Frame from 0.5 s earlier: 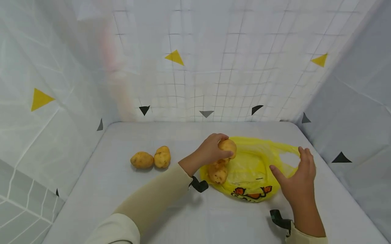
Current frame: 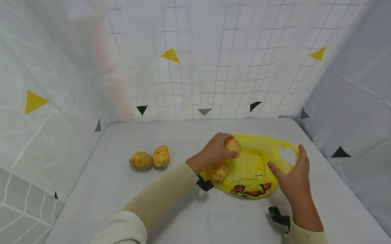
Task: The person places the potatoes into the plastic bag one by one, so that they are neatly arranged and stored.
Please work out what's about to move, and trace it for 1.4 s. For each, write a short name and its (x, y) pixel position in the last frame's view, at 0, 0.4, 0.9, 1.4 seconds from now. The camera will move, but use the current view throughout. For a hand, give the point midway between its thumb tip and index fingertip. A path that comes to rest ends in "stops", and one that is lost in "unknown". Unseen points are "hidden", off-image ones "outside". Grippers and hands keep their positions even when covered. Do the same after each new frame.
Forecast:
round yellow potato: (233, 148) (239, 151) (245, 154) hidden
left hand: (240, 145) (247, 150) (252, 156) unknown

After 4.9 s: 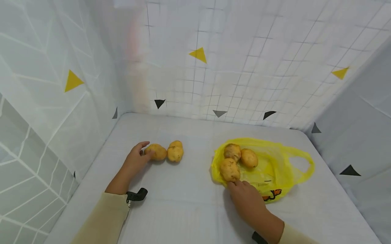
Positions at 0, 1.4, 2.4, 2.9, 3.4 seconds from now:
oval brownish potato: (156, 152) (156, 149) (187, 145) (205, 147) hidden
left hand: (156, 146) (160, 146) (192, 142) (210, 143) unknown
right hand: (235, 195) (231, 194) (242, 187) (261, 177) unknown

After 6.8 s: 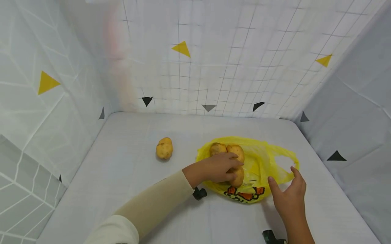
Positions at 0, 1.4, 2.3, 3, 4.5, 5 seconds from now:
lumpy yellow potato: (164, 148) (164, 148) (164, 148) (163, 148) (170, 141) (187, 138)
left hand: (244, 170) (215, 140) (173, 129) (168, 137) (179, 139) (197, 136)

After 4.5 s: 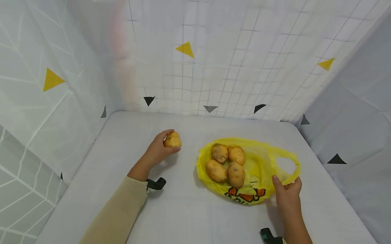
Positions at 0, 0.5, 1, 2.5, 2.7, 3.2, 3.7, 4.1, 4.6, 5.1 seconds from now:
lumpy yellow potato: (173, 141) (190, 138) (217, 142) (267, 159) (265, 161) (259, 164) (257, 168) (257, 167) (252, 165) (252, 165)
left hand: (181, 140) (200, 137) (227, 142) (277, 160) (275, 162) (268, 166) (265, 170) (267, 169) (260, 149) (234, 146)

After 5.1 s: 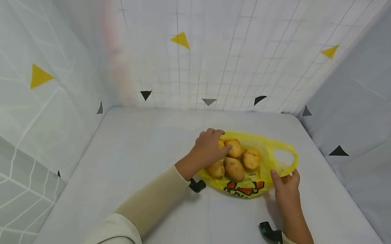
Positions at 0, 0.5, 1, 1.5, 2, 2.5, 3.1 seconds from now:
left hand: (232, 141) (226, 160) (224, 165) (224, 166) (238, 167) (246, 174) unknown

